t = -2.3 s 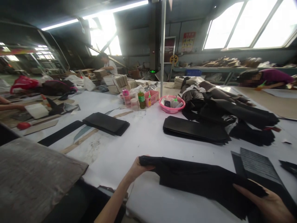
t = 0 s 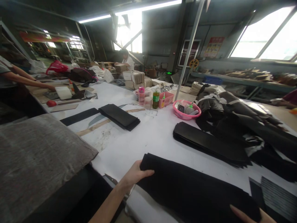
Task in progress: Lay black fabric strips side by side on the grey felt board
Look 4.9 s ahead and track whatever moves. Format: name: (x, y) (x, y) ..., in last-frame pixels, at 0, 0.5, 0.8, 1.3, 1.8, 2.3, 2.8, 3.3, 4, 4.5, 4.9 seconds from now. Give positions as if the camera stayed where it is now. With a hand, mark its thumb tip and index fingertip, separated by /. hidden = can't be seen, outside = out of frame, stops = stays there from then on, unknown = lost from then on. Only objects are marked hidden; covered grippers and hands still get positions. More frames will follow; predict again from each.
stack of black fabric strips: (195, 191) (182, 187) (180, 189) (175, 186) (173, 185) (171, 184) (170, 185) (170, 185) (170, 187) stops
left hand: (154, 171)/(155, 164) (145, 169)/(145, 157) (145, 171)/(147, 162) (148, 176)/(145, 162) (141, 166)/(145, 162) (140, 166)/(145, 161) (140, 166)/(145, 162) (141, 166)/(146, 167) (144, 173)/(144, 169) stops

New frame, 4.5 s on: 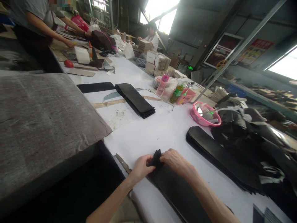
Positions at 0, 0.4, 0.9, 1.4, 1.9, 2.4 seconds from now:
stack of black fabric strips: (185, 195) (185, 194) (184, 193) (183, 192) (184, 192) (191, 201)
left hand: (154, 168)/(157, 162) (154, 168)/(156, 163) (155, 158)/(151, 168) (154, 158)/(152, 168) (157, 162)/(158, 162) (159, 169)/(161, 162)
right hand: (165, 161)/(165, 167) (162, 160)/(159, 162) (168, 159)/(166, 163) (161, 157)/(158, 159) (159, 158)/(156, 158) (168, 167)/(169, 151)

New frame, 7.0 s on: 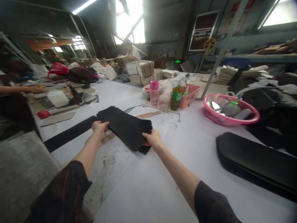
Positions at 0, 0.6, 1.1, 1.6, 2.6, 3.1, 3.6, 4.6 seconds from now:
stack of black fabric strips: (262, 159) (262, 159) (262, 159) (262, 159) (262, 159) (262, 159) (262, 159) (255, 165)
left hand: (107, 121)/(104, 121) (108, 122)/(106, 122) (117, 129)/(109, 127) (122, 126)/(111, 124) unknown
right hand: (141, 134)/(143, 134) (148, 130)/(150, 130) (135, 119)/(138, 122) (129, 119)/(129, 122) unknown

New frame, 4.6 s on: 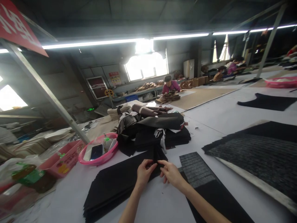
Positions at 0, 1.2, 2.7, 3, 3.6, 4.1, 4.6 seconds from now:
left hand: (156, 163)/(154, 162) (154, 163)/(152, 167) (150, 163)/(150, 160) (150, 163)/(151, 160) (152, 160)/(151, 161) stops
right hand: (162, 168)/(157, 162) (158, 169)/(154, 165) (157, 166)/(157, 162) (154, 168)/(154, 160) (152, 168)/(153, 161) (160, 161)/(162, 160) (154, 165)/(153, 160)

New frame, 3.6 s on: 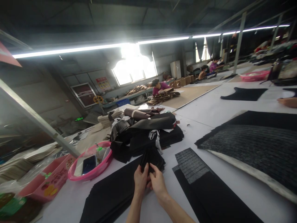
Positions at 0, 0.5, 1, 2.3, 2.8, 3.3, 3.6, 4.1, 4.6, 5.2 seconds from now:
left hand: (148, 163)/(148, 164) (148, 163)/(147, 162) (148, 163)/(148, 164) (144, 163)/(143, 162) (145, 164)/(145, 164) (150, 164)/(148, 170) stops
right hand: (149, 171)/(150, 163) (156, 162)/(158, 161) (151, 167)/(150, 162) (158, 159)/(158, 161) (152, 172)/(150, 164) (154, 171)/(151, 164) (160, 168)/(161, 162) (157, 164)/(155, 164) (154, 166)/(151, 164) (156, 166)/(153, 163)

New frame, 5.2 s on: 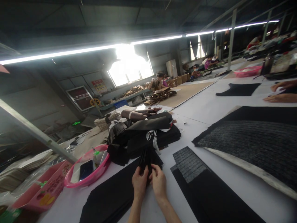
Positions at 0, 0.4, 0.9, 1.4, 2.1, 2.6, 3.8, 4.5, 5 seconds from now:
stack of black fabric strips: (118, 189) (118, 189) (118, 190) (117, 190) (112, 189) hidden hidden hidden hidden
left hand: (148, 166)/(146, 172) (147, 166)/(145, 173) (149, 166)/(146, 170) (150, 168)/(148, 167) (128, 185)/(129, 181) outside unknown
right hand: (153, 167)/(151, 165) (160, 165)/(159, 161) (152, 161)/(151, 164) (144, 153)/(148, 157) (133, 161)/(132, 157) unknown

